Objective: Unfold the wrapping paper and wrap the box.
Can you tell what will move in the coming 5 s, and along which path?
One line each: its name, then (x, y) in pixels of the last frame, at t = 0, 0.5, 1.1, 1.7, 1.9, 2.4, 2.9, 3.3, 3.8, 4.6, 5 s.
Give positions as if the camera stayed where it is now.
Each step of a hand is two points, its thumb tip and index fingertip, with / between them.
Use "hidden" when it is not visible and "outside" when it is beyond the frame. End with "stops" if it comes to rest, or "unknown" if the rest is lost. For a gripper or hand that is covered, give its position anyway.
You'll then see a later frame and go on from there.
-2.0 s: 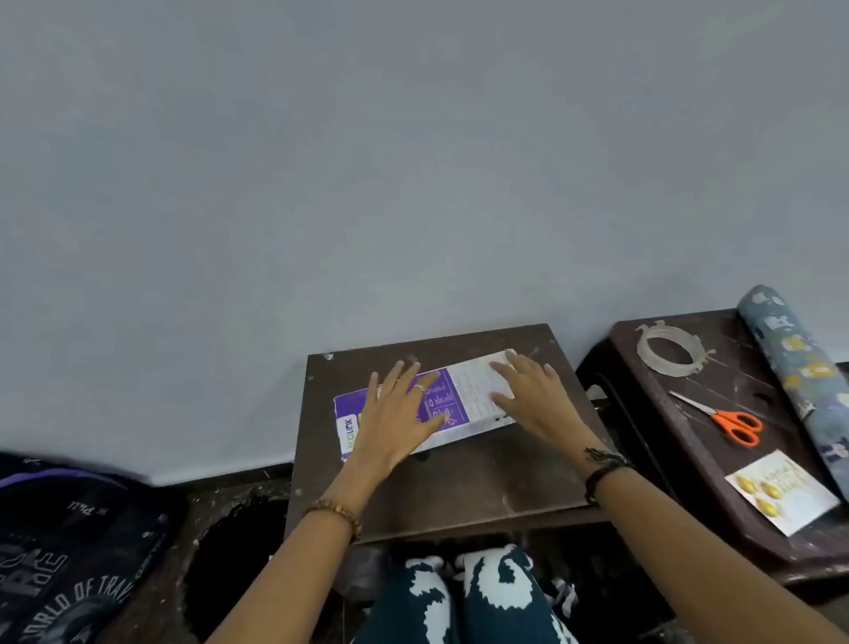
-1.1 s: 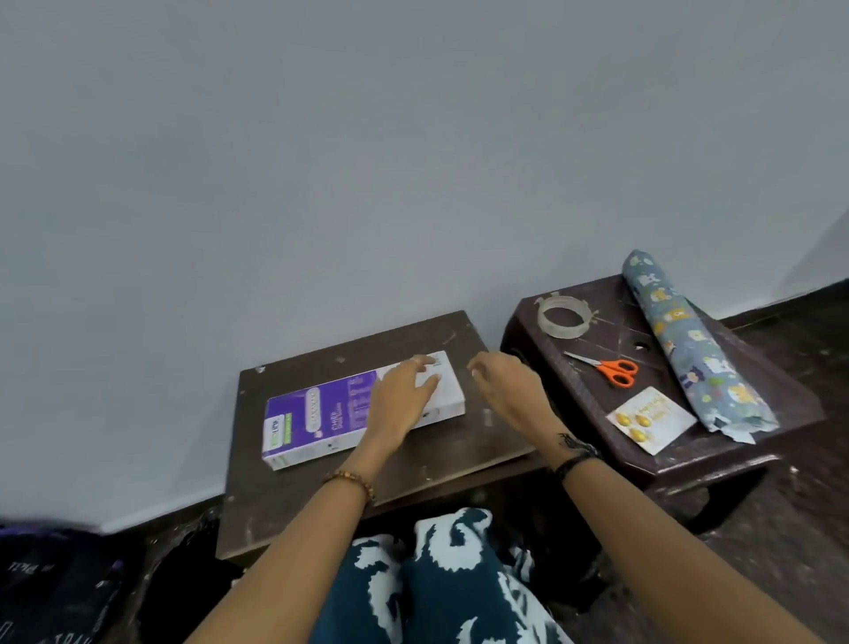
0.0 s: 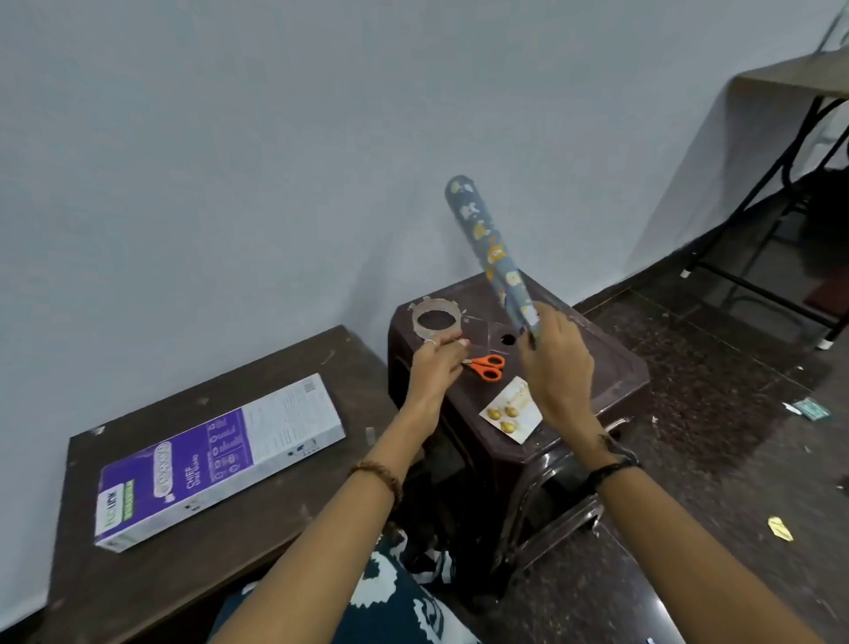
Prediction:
purple and white power strip box: (223, 458) (223, 458) (245, 452) (242, 465) (230, 472) (150, 460) (196, 443) (235, 351) (236, 357) (217, 374) (201, 412)
blue patterned wrapping paper: (501, 268) (214, 383) (197, 380) (200, 405) (200, 405) (200, 405) (200, 405) (227, 410) (287, 436) (233, 504) (258, 479)
left hand: (462, 342)/(463, 333) (220, 379)/(219, 381) (239, 425)/(208, 404) (257, 498)/(215, 416) (252, 497)/(188, 427) (97, 454)/(134, 437) (158, 465)/(166, 443) (230, 422)/(209, 376) (210, 451)/(247, 445) (181, 438)/(225, 408) (205, 440)/(214, 428)
right hand: (527, 331)/(534, 309) (341, 398)/(312, 385) (286, 366)/(271, 341) (288, 391)/(314, 395) (288, 412)/(307, 402) (212, 542)/(200, 501) (213, 481)/(246, 416) (304, 388)/(302, 345) (305, 396)/(300, 350) (290, 416)/(284, 365) (273, 433)/(267, 387)

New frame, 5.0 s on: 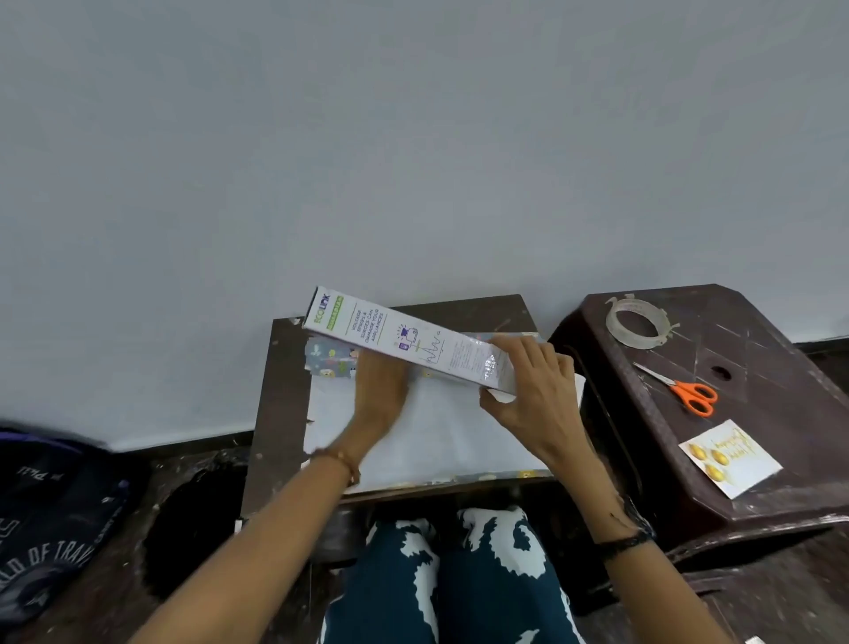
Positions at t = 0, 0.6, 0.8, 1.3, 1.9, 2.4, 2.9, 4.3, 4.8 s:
purple and white power strip box: (411, 341) (424, 383) (421, 369) (421, 377) (418, 456) (414, 464) (427, 456) hidden hidden
blue patterned wrapping paper: (431, 418) (434, 435) (431, 424) (430, 433) (428, 515) (424, 549) (432, 524) (449, 517) (436, 505)
left hand: (396, 365)/(404, 357) (433, 435)/(428, 403) (433, 437)/(427, 400) (445, 504)/(451, 461) (445, 576)/(435, 567) (432, 421)/(434, 410) (421, 402)/(424, 375) (434, 507)/(428, 419) (370, 505)/(391, 453)
right hand: (481, 387)/(491, 342) (474, 408)/(448, 370) (473, 410)/(442, 365) (470, 412)/(440, 366) (450, 492)/(439, 424) (440, 488)/(444, 432) (464, 484)/(465, 419) (490, 459)/(497, 461) (483, 464)/(486, 465)

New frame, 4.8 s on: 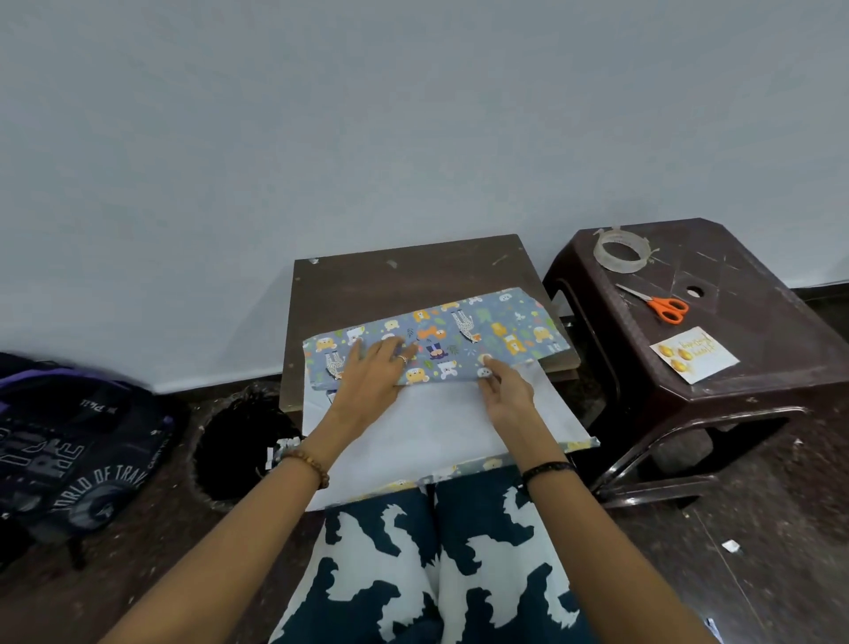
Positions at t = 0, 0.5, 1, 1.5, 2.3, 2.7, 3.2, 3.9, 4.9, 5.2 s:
blue patterned wrapping paper: (440, 396) (422, 386) (417, 386) stops
left hand: (385, 399)/(402, 358) (382, 393)/(393, 357) (370, 399)/(382, 342) (368, 377)/(388, 344) (374, 410)/(388, 372) (369, 417)/(392, 376) (363, 425)/(392, 383) (368, 424)/(390, 378) (371, 420)/(390, 372) (376, 411)/(385, 369)
right hand: (480, 361)/(482, 360) (459, 357)/(456, 356) (478, 353)/(476, 356) (466, 369)/(478, 365) (416, 345)/(393, 322) (414, 348)/(396, 323) (407, 317)/(404, 324) (427, 317)/(422, 320) (453, 327)/(497, 295) (444, 330)/(416, 296)

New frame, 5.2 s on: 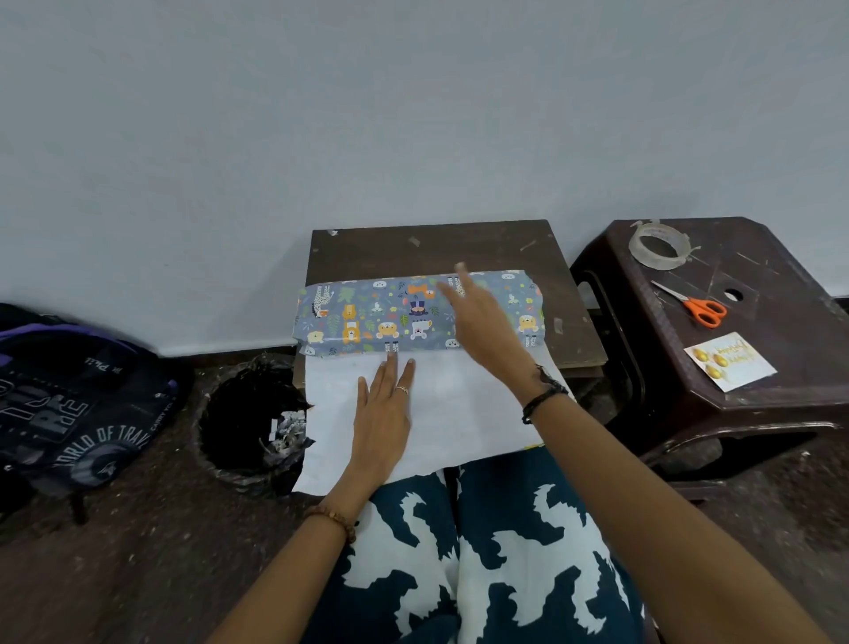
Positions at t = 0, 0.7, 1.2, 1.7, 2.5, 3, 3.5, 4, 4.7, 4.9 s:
blue patterned wrapping paper: (432, 373) (434, 371) (434, 369) (434, 364) (427, 348) (429, 350) (426, 353) stops
left hand: (392, 395)/(405, 352) (395, 392)/(404, 354) (393, 393)/(405, 352) (395, 386)/(404, 349) (407, 313)/(398, 274) (408, 318)/(386, 270) (402, 316)/(387, 270) (385, 324)/(381, 280) (389, 316)/(383, 274) (390, 316)/(383, 273)
right hand: (470, 316)/(443, 278) (432, 341)/(419, 326) (436, 322)/(418, 295) (437, 328)/(415, 293) (431, 339)/(420, 309) (434, 334)/(420, 302) (460, 305)/(456, 285) (471, 288)/(497, 271) (490, 284)/(515, 277) (492, 285)/(513, 278)

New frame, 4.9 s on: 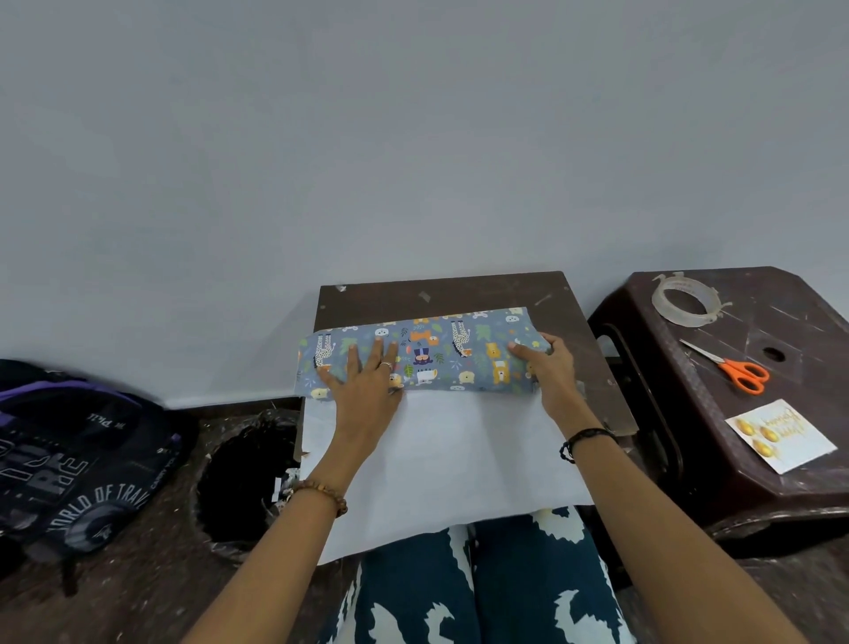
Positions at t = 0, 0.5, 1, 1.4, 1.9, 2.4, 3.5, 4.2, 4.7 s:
blue patterned wrapping paper: (431, 420) (428, 419) (432, 420) (434, 420) (428, 424) (432, 423) (429, 437) stops
roll of clear tape: (686, 300) (686, 300) (686, 300) (686, 300) (686, 300) (686, 300) (686, 300) (698, 300) (578, 303)
left hand: (399, 381)/(392, 335) (397, 384)/(391, 337) (478, 452)/(431, 387) (495, 524)/(500, 462) (469, 511)/(494, 501) (473, 516)/(486, 494) (418, 402)/(430, 329) (417, 388)/(461, 329) (422, 397)/(463, 327)
right hand: (508, 346)/(530, 338) (498, 348)/(541, 304) (433, 371)/(414, 342) (435, 376)/(417, 347) (438, 386)/(416, 356) (441, 384)/(414, 355) (438, 399)/(442, 348) (656, 309)/(688, 279) (576, 325)/(567, 302)

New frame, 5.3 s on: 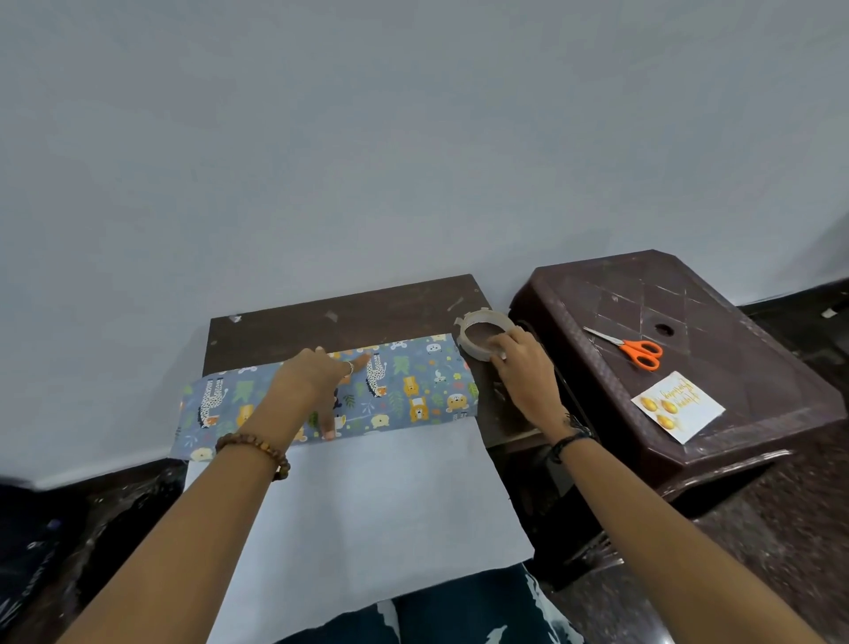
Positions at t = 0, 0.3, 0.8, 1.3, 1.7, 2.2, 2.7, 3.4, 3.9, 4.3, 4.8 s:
left hand: (332, 434)/(367, 348) (332, 434)/(367, 349) (334, 433)/(362, 351) (336, 418)/(333, 374) (337, 412)/(334, 369) (339, 405)/(331, 360) (338, 407)/(336, 371) (329, 427)/(333, 373) (327, 414)/(334, 371) stops
right hand: (497, 353)/(494, 348) (500, 367)/(500, 368) (489, 344)/(487, 348) (350, 432)/(347, 432) (348, 437)/(347, 403) (352, 438)/(351, 406) (356, 433)/(357, 399) (352, 432)/(356, 405) (348, 423)/(346, 394) (348, 412)/(351, 392) (343, 413)/(363, 371)

